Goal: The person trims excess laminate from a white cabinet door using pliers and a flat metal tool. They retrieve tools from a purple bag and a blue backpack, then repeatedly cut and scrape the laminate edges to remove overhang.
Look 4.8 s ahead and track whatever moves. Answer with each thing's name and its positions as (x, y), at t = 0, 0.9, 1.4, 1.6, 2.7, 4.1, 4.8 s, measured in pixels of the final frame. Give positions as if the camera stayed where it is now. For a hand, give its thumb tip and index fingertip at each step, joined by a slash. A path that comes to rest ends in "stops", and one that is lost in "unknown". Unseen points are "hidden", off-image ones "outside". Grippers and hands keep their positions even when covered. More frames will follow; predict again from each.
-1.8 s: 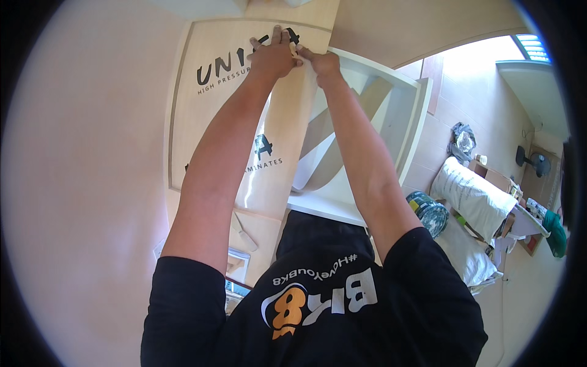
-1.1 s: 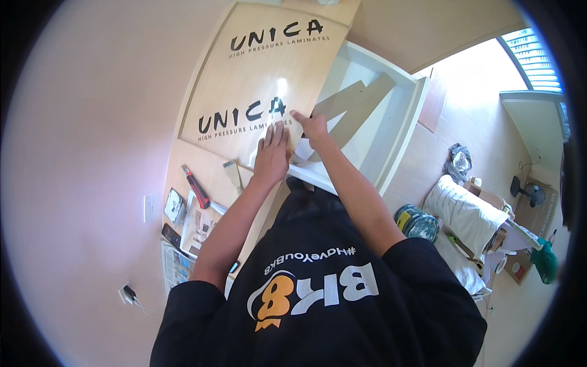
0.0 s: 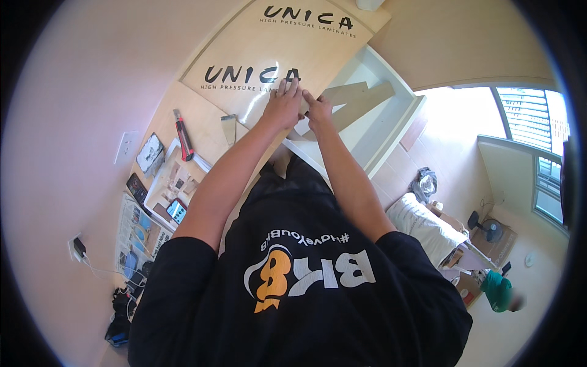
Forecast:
left hand: (300, 117)/(299, 88) (275, 134)/(282, 104) (262, 116)/(271, 89) (314, 134)/(314, 122) (374, 258)/(376, 254) (369, 315)/(369, 312) (356, 324)/(364, 318)
right hand: (304, 91)/(307, 94) (302, 160)/(303, 157) (326, 234)/(325, 236) (329, 257)/(326, 257) (294, 281)/(292, 278) (323, 338)/(322, 336) (339, 301)/(339, 298)

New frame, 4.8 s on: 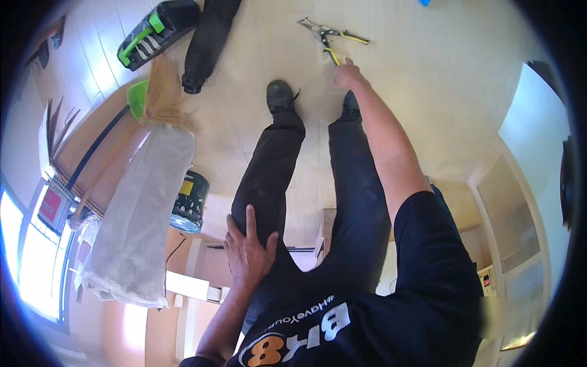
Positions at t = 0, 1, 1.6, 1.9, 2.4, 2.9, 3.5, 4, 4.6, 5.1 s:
yellow-handled tin snips: (328, 38) (323, 118) (267, 196) (271, 226) (277, 239) (257, 257) (235, 251) (224, 247) stops
left hand: (272, 235)/(247, 206) (287, 260)/(305, 226) (262, 314)/(272, 313) (267, 313)/(264, 309) (269, 300)/(268, 296) (243, 311)/(242, 303) (228, 305)/(229, 300) (220, 302)/(221, 296) stops
right hand: (336, 76)/(333, 71) (322, 284)/(329, 277) (282, 333)/(279, 331) (269, 326)/(270, 320) (228, 278)/(228, 273) (212, 303)/(213, 300) (211, 293)/(210, 288) stops

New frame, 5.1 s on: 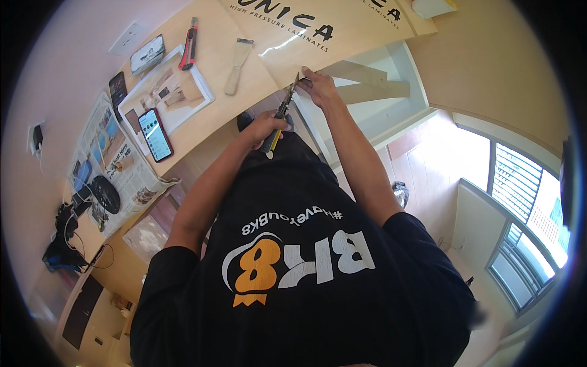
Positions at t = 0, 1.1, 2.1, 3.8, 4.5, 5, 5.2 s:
yellow-handled tin snips: (282, 111) (282, 110) (281, 106) (251, 18) outside outside outside
left hand: (289, 126)/(289, 119) (285, 125)/(288, 114) (284, 125)/(287, 113) (248, 40)/(235, 6) (256, 18)/outside (297, 67)/(288, 55) (298, 66)/(288, 54)
right hand: (303, 67)/(304, 70) (306, 66)/(304, 70) (304, 65)/(302, 69) (300, 69)/(305, 63) stops

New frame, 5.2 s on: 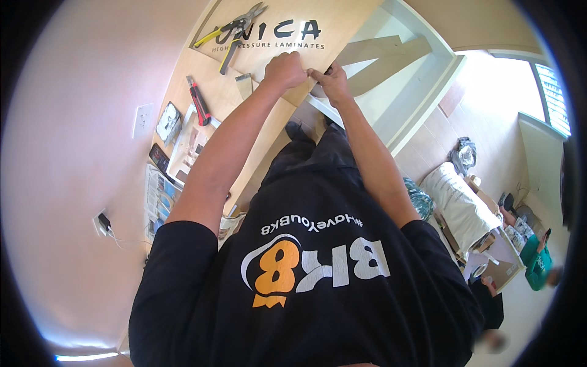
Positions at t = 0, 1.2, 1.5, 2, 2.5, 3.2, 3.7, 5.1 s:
left hand: (308, 73)/(294, 64) (316, 75)/(299, 63) (319, 74)/(307, 61) (318, 95)/(313, 84) (309, 219)/(302, 216) (342, 232)/(344, 231) (367, 224)/(374, 223) (386, 281)/(389, 276)
right hand: (309, 71)/(315, 62) (319, 69)/(320, 72) (329, 84)/(329, 82) (336, 87)/(332, 83) (324, 103)/(322, 99) (337, 163)/(333, 158) (290, 205)/(289, 202) (313, 278)/(313, 277)

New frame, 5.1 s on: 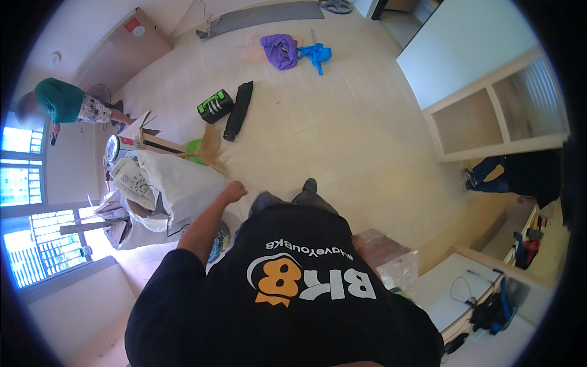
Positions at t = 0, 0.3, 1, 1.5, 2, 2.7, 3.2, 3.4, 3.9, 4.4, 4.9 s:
left hand: (248, 193)/(243, 194) (243, 196)/(243, 197) (254, 52)/(254, 57) (272, 48)/(271, 51) (287, 69)/(284, 70) (254, 75)/(250, 77) (287, 53)/(284, 56) (282, 50)/(281, 51) (278, 43)/(278, 43) (289, 54)/(283, 57) (274, 61)/(271, 62)
right hand: (347, 241)/(347, 240) (379, 156)/(378, 155) (355, 107)/(353, 109) (328, 52)/(328, 52) (289, 52)/(289, 54) (285, 47)/(284, 49) (288, 44)/(288, 46) (287, 48)/(285, 49) (299, 46)/(298, 42) stops

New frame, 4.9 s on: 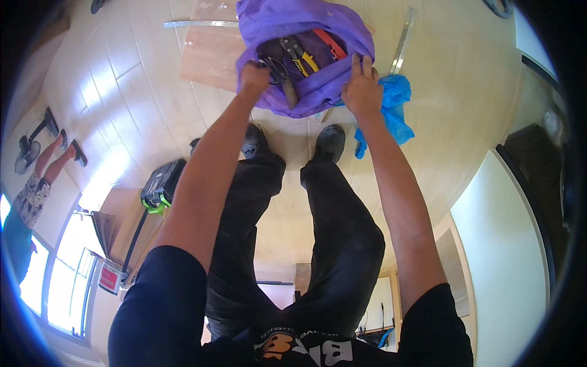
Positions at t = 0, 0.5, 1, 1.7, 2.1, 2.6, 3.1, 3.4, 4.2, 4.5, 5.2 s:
purple tool bag: (305, 55) (294, 59) stops
flat metal file with wooden handle: (285, 81) (281, 77) (277, 74) (263, 121) (301, 194) (313, 336) (292, 307) (288, 124) (280, 87) stops
left hand: (270, 69)/(264, 65) (307, 72)/(316, 59) (285, 95)/(273, 88) (262, 150)/(263, 144) (273, 251)/(273, 225) (301, 353)/(306, 338) (295, 308)/(296, 288) (287, 156)/(286, 126) (282, 144)/(282, 132) (280, 184)/(278, 176) (318, 224)/(315, 214)
right hand: (349, 84)/(355, 56) (340, 77)/(338, 62) (342, 86)/(343, 72) (331, 149)/(335, 138) (347, 166)/(326, 149) (369, 316)/(358, 291) (339, 286)/(336, 263) (356, 240)/(360, 229) (361, 220)/(362, 212) (361, 217)/(360, 209) (382, 206)/(382, 195)

